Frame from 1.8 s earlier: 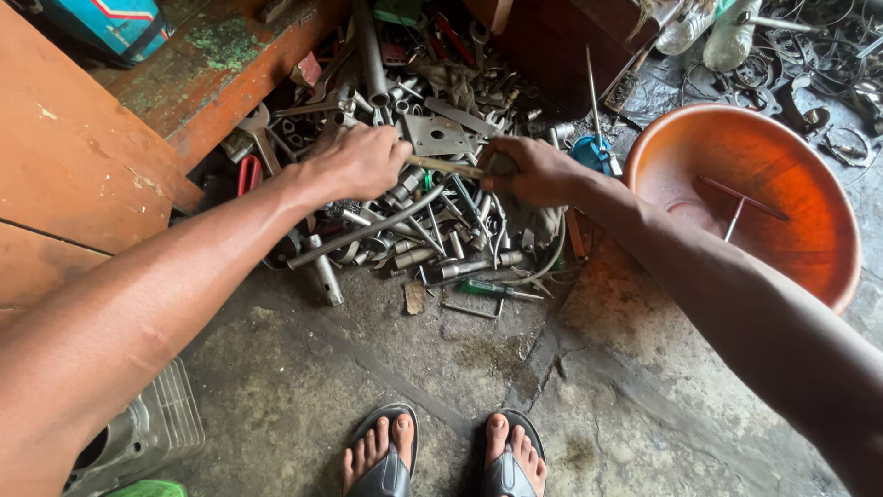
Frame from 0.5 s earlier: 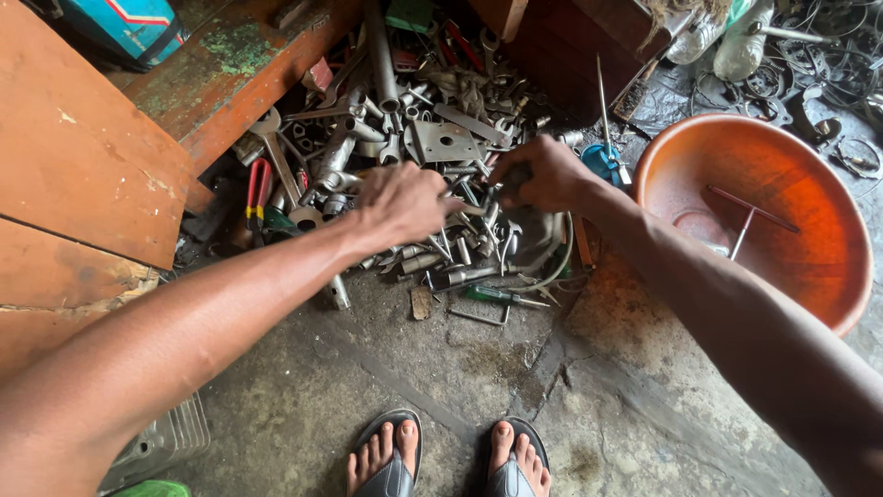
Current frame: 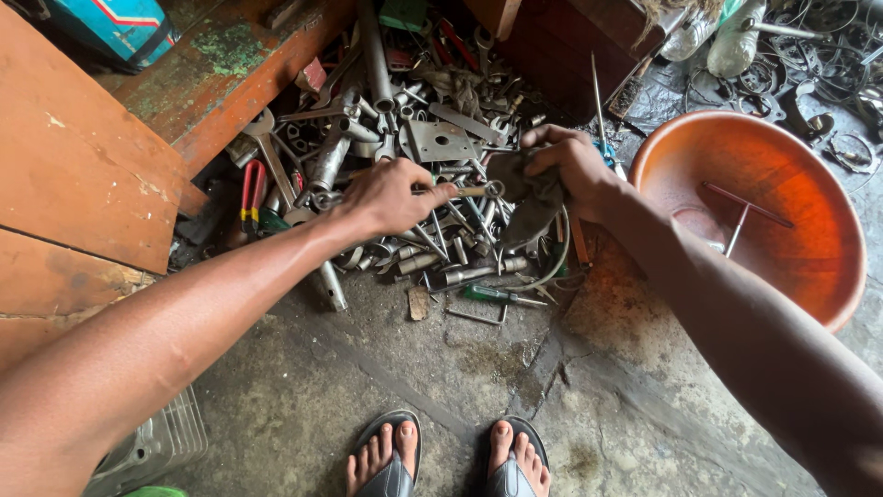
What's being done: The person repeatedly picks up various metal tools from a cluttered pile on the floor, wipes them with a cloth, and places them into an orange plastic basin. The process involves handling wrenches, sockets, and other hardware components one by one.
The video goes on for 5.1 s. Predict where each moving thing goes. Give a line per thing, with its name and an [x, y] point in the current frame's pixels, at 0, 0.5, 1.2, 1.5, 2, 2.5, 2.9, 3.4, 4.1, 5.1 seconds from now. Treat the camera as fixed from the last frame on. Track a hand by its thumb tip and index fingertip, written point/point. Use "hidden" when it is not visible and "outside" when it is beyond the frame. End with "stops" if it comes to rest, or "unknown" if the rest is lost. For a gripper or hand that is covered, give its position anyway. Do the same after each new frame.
dark grey cloth rag: [527, 196] [526, 198] [531, 136] [501, 156] [499, 148] [527, 170] [465, 208] [472, 176] [490, 213] [646, 242]
offset ring wrench: [462, 192] [468, 198] [488, 188] [460, 181] [459, 135] [383, 110] [402, 91] [414, 112] [372, 124] [669, 203]
left hand: [449, 193]/[421, 216] [466, 194]/[433, 220] [481, 186]/[489, 206] [461, 165]/[468, 202] [441, 129]/[445, 179] [380, 66]/[393, 117] [359, 27]/[396, 86] [349, 65]/[383, 83] [377, 86]/[379, 121] [455, 230]/[446, 229]
right hand: [530, 168]/[526, 149] [518, 165]/[500, 140] [536, 150]/[528, 115] [508, 187]/[467, 182] [556, 66]/[542, 53] [537, 110]/[541, 115] [475, 130]/[461, 130] [505, 115]/[490, 82] [477, 196]/[485, 202] [670, 186]/[663, 199]

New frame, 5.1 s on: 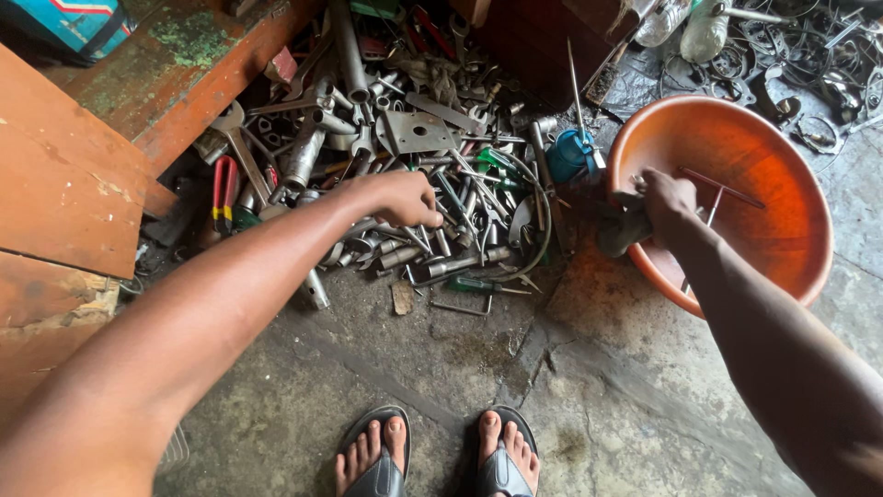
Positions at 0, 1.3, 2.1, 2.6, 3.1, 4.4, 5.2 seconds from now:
dark grey cloth rag: [624, 225] [563, 248] [475, 271] [497, 246] [522, 207] [483, 238] [477, 177]
offset ring wrench: [646, 186] [702, 219] stops
tubular steel box spanner: [469, 261] [472, 253] [398, 215] [334, 196] [388, 197] [430, 204] [442, 198]
left hand: [433, 222]/[425, 221] [443, 246]/[428, 253] [360, 219]/[364, 227] [308, 194]/[304, 202] [357, 204]/[360, 215] [388, 218]/[394, 220] [430, 212]/[430, 228]
right hand: [645, 169]/[639, 182] [527, 223]/[524, 209] [424, 222]/[400, 198] [478, 238]/[464, 178] [496, 166]/[492, 155] [443, 182]/[463, 165] [475, 142]/[474, 138]

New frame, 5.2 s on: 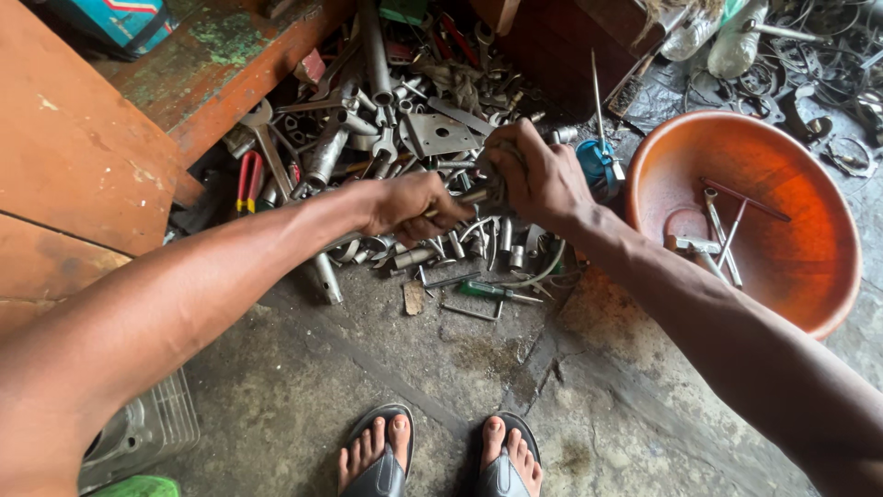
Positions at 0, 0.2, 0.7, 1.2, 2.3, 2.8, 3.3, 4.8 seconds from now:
dark grey cloth rag: [499, 182] [498, 180] [527, 218] [502, 239] [486, 228] [474, 225] [463, 207] [521, 206]
tubular steel box spanner: [466, 199] [461, 201] [437, 162] [476, 205] [475, 212] hidden hidden [428, 198]
left hand: [451, 215]/[450, 230] [434, 221]/[433, 222] [425, 173]/[406, 187] [460, 232]/[461, 234] [460, 235]/[464, 238] [436, 211]/[438, 214] [427, 219]/[438, 222] [392, 217]/[398, 218]
right hand: [500, 148]/[499, 144] [487, 169]/[486, 163] [543, 154]/[527, 180] [474, 195]/[458, 201] [482, 217]/[489, 214] [478, 197]/[482, 197] [442, 181]/[455, 183] [503, 209]/[483, 191]

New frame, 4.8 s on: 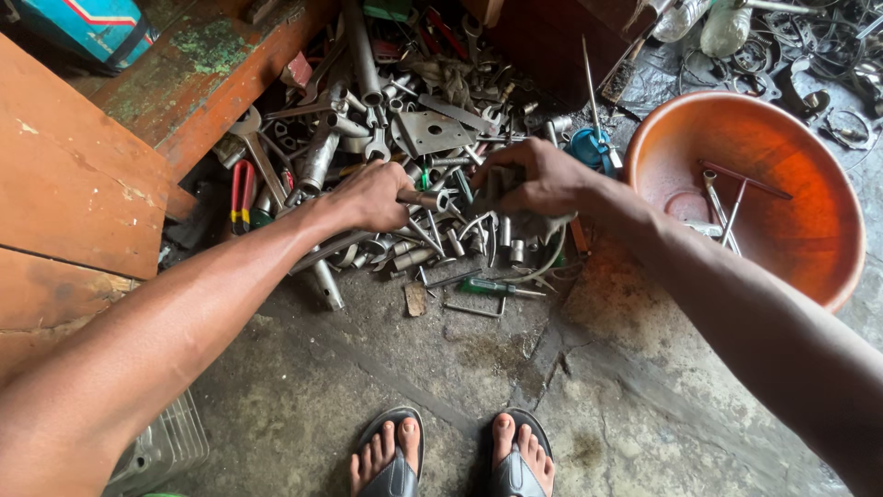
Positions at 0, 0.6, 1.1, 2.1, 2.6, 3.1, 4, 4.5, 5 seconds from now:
dark grey cloth rag: [513, 200] [644, 194] [622, 197] [543, 206] [499, 157] [508, 180] [493, 208] [500, 210] [504, 194]
tubular steel box spanner: [417, 199] [585, 186] [746, 175] stops
steel long-nose pliers: hidden [483, 220] [483, 220] [468, 172] [485, 121] [479, 133] [456, 149] [408, 125] [478, 144]
left hand: [384, 218]/[390, 218] [402, 159]/[390, 141] [432, 206]/[420, 208] [442, 185]/[442, 201] [467, 147]/[474, 170] [464, 141]/[470, 155] [439, 146]/[437, 178] [402, 132]/[411, 157] [494, 187]/[483, 184]
right hand: [495, 205]/[474, 187] [607, 194]/[628, 189] [622, 221]/[615, 204] [536, 176]/[534, 180] [494, 113]/[481, 129] [488, 121]/[499, 147] [467, 154]/[491, 173] [479, 159]/[494, 177] [482, 138]/[471, 161]

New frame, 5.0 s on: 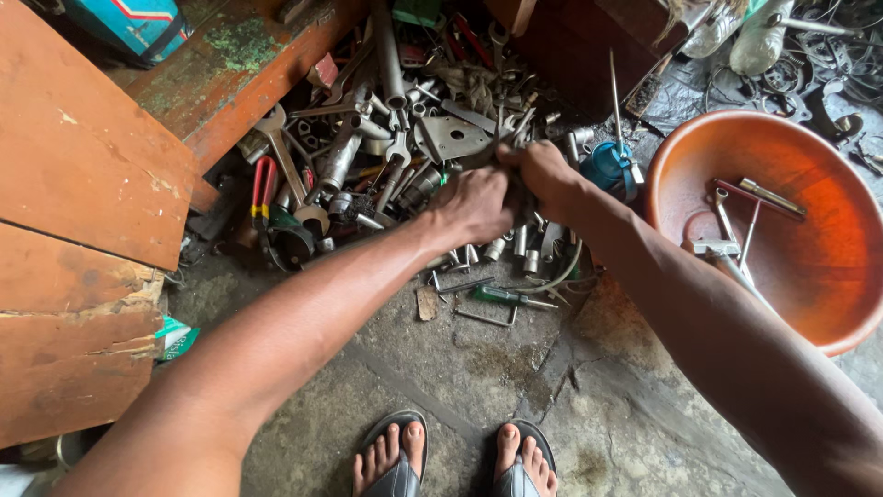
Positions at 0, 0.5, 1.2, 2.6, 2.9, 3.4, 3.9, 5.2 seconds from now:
dark grey cloth rag: [521, 200] [504, 206] [498, 220] [498, 236] [533, 239] [494, 156] [511, 210] [536, 153]
steel long-nose pliers: [499, 149] [483, 154] [471, 160] [478, 139] [431, 132] [477, 171] [483, 183] [463, 155]
left hand: [512, 193]/[501, 189] [483, 164]/[479, 175] [463, 188]/[445, 162] [466, 157]/[455, 176] [429, 147]/[422, 166] [458, 194]/[453, 200] [466, 202]/[466, 211] [428, 173]/[426, 180]
right hand: [502, 143]/[490, 165] [499, 152]/[492, 175] [498, 188]/[506, 189] [489, 168]/[489, 177] [499, 203]/[495, 208] [497, 137]/[482, 152] [500, 185]/[486, 175] [544, 109]/[528, 107]

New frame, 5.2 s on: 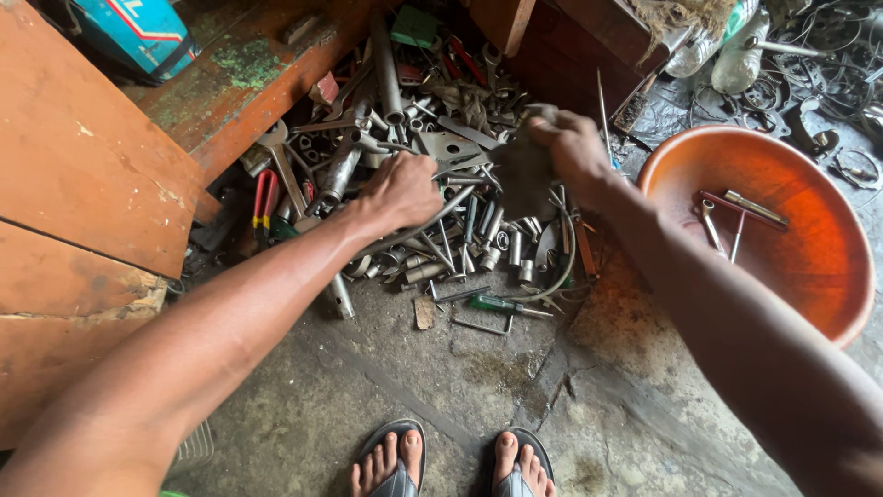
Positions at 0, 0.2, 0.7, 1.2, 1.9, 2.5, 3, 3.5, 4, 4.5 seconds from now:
dark grey cloth rag: [524, 168] [478, 187] [494, 173] [565, 207] [510, 228] [571, 187] [534, 233] [550, 236] [504, 212] [484, 177]
steel long-nose pliers: [455, 171] [433, 155] [468, 165] [425, 120] [519, 195] [751, 234] stops
slim blue-grey socket tube: [469, 218] [469, 218] [469, 218] [469, 218] [469, 218] [469, 218] [469, 218] [471, 198] [483, 143] [448, 107]
left hand: [422, 189]/[421, 196] [435, 195]/[436, 199] [445, 188]/[445, 190] [426, 136]/[431, 143] [511, 216]/[496, 223] [430, 241]/[414, 242] [437, 232]/[433, 231] [463, 228]/[453, 216] [493, 165]/[478, 184] [457, 118]/[461, 134]
right hand: [530, 128]/[516, 126] [474, 175]/[469, 165] [494, 185]/[489, 162] [526, 171]/[538, 152] [533, 170]/[508, 184] [599, 134]/[584, 149] [511, 204]/[517, 201] [524, 205]/[532, 202] [493, 180]/[492, 183] [472, 150]/[490, 162]

